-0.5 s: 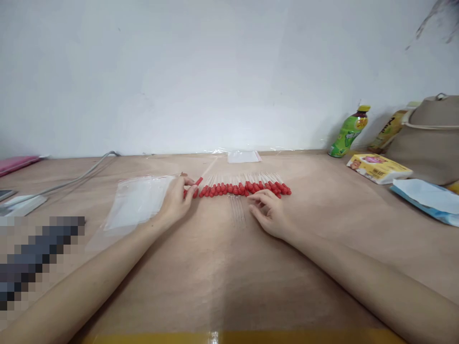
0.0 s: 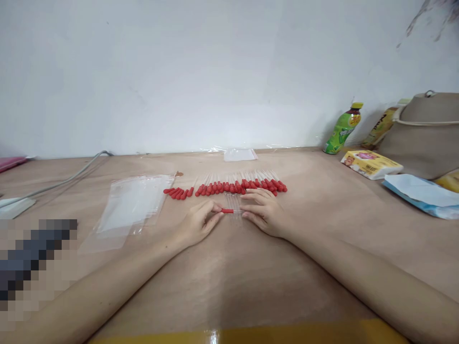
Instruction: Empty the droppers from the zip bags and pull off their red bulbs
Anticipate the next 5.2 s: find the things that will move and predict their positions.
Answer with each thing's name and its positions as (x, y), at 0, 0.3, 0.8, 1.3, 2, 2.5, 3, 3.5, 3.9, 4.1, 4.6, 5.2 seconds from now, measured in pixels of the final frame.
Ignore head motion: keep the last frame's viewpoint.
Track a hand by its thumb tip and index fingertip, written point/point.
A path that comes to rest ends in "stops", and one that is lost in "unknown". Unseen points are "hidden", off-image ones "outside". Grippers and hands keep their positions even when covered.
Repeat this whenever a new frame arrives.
red rubber bulb: (227, 210) (229, 216) (231, 216) (231, 218) (227, 218) (178, 176) (172, 191) hidden hidden hidden hidden hidden
clear dropper tube: (240, 211) (239, 215) (239, 214) (238, 217) (236, 218) (245, 194) (243, 208) hidden hidden hidden hidden hidden
red rubber bulb: (191, 192) (191, 192) (191, 192) (191, 192) (191, 192) (191, 192) (191, 192) (194, 190) (189, 176) (216, 191) (229, 210) (231, 216)
clear dropper tube: (196, 181) (196, 181) (196, 181) (196, 181) (196, 181) (196, 181) (196, 181) (196, 180) (197, 168) (228, 185) (240, 210) (240, 215)
left hand: (221, 214)/(222, 213) (231, 218)/(234, 213) (232, 218)/(235, 214) (231, 220)/(234, 219) (226, 221)/(231, 219) (178, 180)/(182, 174) (185, 188)/(180, 187) (191, 192)/(187, 192) (182, 181)/(181, 180) (203, 195)/(202, 194) (223, 214)/(226, 206) (234, 219)/(236, 215)
right hand: (245, 215)/(240, 209) (243, 217)/(238, 215) (242, 218)/(235, 214) (241, 221)/(234, 219) (246, 222)/(236, 217) (255, 200)/(247, 192) (249, 208)/(245, 207) (238, 219)/(241, 209) (244, 207)/(244, 196) (251, 201)/(253, 179) (246, 213)/(240, 209) (242, 218)/(235, 211)

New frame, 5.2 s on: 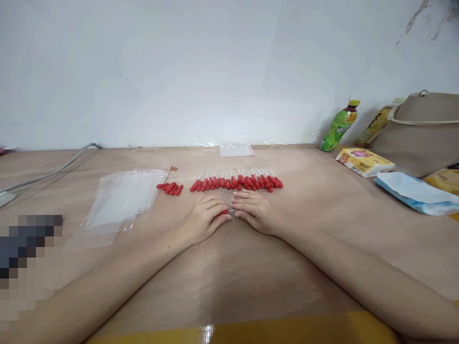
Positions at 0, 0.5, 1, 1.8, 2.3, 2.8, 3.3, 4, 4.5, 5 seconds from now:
red rubber bulb: (224, 212) (226, 216) (223, 218) (166, 173) (163, 186) hidden hidden hidden hidden hidden
clear dropper tube: (235, 211) (233, 215) (232, 217) (245, 194) (240, 206) hidden hidden hidden hidden hidden
red rubber bulb: (195, 185) (195, 185) (195, 185) (195, 185) (195, 185) (199, 179) (204, 173) (222, 207) (227, 213) (228, 216)
clear dropper tube: hidden hidden hidden hidden hidden hidden (214, 166) (236, 208) (235, 212) (234, 215)
left hand: (229, 215)/(231, 211) (226, 218)/(231, 216) (223, 219)/(229, 216) (167, 178)/(166, 171) (176, 179)/(173, 180) (216, 184)/(218, 180) (203, 178)/(206, 174) (220, 214)/(227, 203) (229, 216)/(232, 213) (228, 219)/(232, 216)
right hand: (236, 214)/(230, 207) (239, 220)/(231, 216) (241, 221)/(233, 216) (254, 199)/(249, 196) (241, 209)/(241, 203) (240, 208)/(241, 203) (250, 194)/(246, 190) (241, 211)/(236, 206) (237, 217)/(230, 208) (240, 220)/(231, 214)

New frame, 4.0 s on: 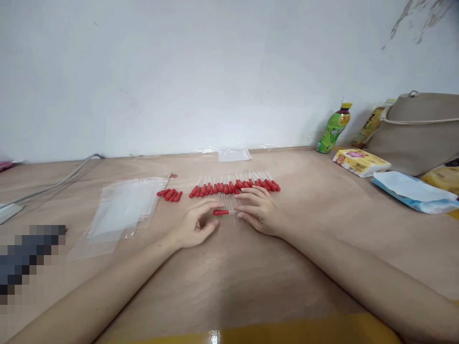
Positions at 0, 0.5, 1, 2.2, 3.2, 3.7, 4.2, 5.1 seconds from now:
red rubber bulb: (221, 212) (226, 218) (226, 221) (198, 192) (159, 185) hidden hidden hidden
clear dropper tube: (235, 212) (233, 217) (233, 220) (243, 197) (242, 208) hidden hidden hidden
red rubber bulb: (194, 192) (194, 192) (194, 192) (194, 192) (194, 192) (194, 190) (203, 195) (217, 215)
clear dropper tube: hidden hidden hidden hidden (200, 180) (200, 180) (219, 185) (232, 215)
left hand: (219, 219)/(225, 208) (228, 221)/(230, 217) (227, 223)/(230, 221) (194, 194)/(199, 192) (169, 184)/(164, 186) (196, 191)/(190, 191) (197, 199)/(198, 197) (222, 222)/(225, 209)
right hand: (239, 215)/(234, 210) (235, 222)/(229, 213) (239, 224)/(229, 219) (253, 201)/(245, 195) (248, 209)/(241, 207) (244, 210)/(240, 205) (246, 204)/(244, 198) (237, 220)/(232, 214)

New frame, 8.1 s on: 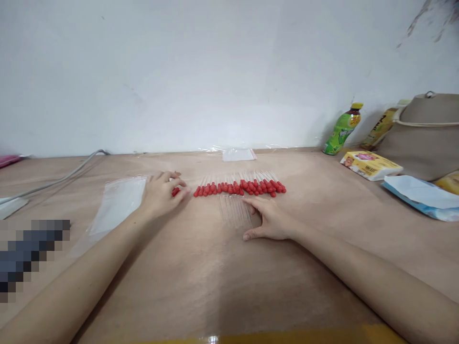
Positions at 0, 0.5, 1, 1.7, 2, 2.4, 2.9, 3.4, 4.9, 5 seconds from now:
red rubber bulb: (197, 191) (197, 191) (199, 182) (228, 214) (230, 218) (232, 219) (232, 223) (228, 224) hidden hidden
clear dropper tube: (204, 180) (204, 180) (210, 168) (242, 214) (238, 218) (239, 218) (238, 222) (237, 224) (251, 197) (250, 197)
left hand: (187, 188)/(182, 187) (197, 196)/(191, 194) (195, 191)/(194, 189) (222, 219)/(227, 208) (233, 223)/(237, 213) (231, 222)/(238, 216) (231, 224)/(237, 221) (229, 226)/(235, 223) (190, 191)/(185, 191) (196, 194)/(190, 192)
right hand: (245, 239)/(241, 200) (243, 235)/(239, 199) (255, 197)/(256, 183) (244, 217)/(238, 211) (241, 221)/(234, 214) (241, 222)/(231, 215) (243, 225)/(233, 218) (247, 227)/(235, 221) (260, 202)/(254, 201) (258, 203)/(252, 202)

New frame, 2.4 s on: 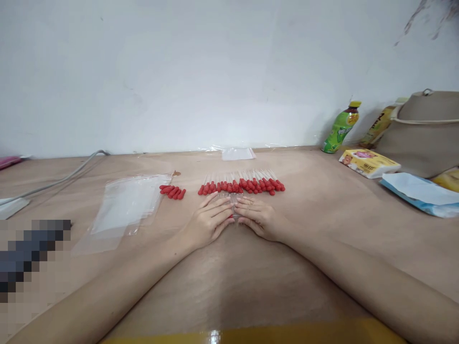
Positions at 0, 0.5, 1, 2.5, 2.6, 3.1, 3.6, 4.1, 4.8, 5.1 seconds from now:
clear dropper tube: (238, 216) (238, 220) (236, 222) (250, 196) (250, 196) hidden hidden hidden hidden hidden
red rubber bulb: (202, 190) (202, 190) (202, 190) (202, 190) (202, 190) (200, 189) (204, 186) (229, 218) stops
clear dropper tube: hidden hidden hidden (206, 179) (206, 179) (206, 179) (212, 173) (243, 215) (239, 216) (238, 219)
left hand: (231, 220)/(237, 214) (230, 222)/(236, 219) (228, 224)/(234, 221) (190, 190)/(185, 190) (195, 192)/(190, 191) (199, 192)/(197, 191) (199, 194)/(199, 192) (218, 219)/(224, 218) (230, 221)/(237, 213) (233, 225)/(236, 215)
right hand: (240, 220)/(231, 213) (242, 223)/(233, 216) (247, 224)/(234, 219) (259, 200)/(254, 200) (257, 201)/(252, 200) (249, 208)/(246, 204) (256, 201)/(252, 188) (248, 217)/(242, 209) (241, 224)/(234, 213) (242, 223)/(234, 217)

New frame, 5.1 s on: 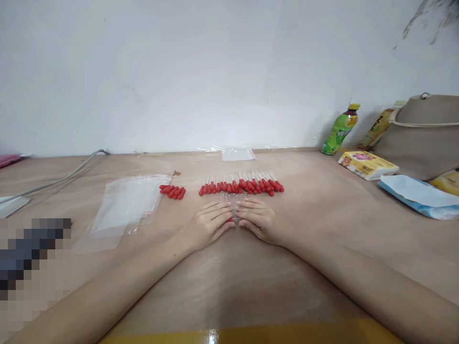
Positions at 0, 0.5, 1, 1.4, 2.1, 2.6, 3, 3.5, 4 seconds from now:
red rubber bulb: (231, 221) (230, 223) (227, 225) (227, 227) (177, 180) (173, 189) hidden hidden hidden
clear dropper tube: (237, 220) (237, 222) (237, 225) (237, 227) (248, 195) (248, 207) hidden hidden hidden
left hand: (232, 225)/(236, 216) (231, 226)/(234, 222) (228, 228)/(232, 225) (224, 227)/(228, 225) (176, 183)/(176, 175) (184, 189)/(180, 188) (191, 197)/(187, 195) (200, 195)/(197, 192) (196, 190)/(197, 189)
right hand: (241, 223)/(233, 217) (241, 227)/(234, 218) (245, 229)/(237, 221) (253, 227)/(242, 220) (256, 201)/(250, 200) (245, 211)/(245, 206) (243, 217)/(244, 209) (242, 217)/(243, 209) (252, 204)/(248, 203)

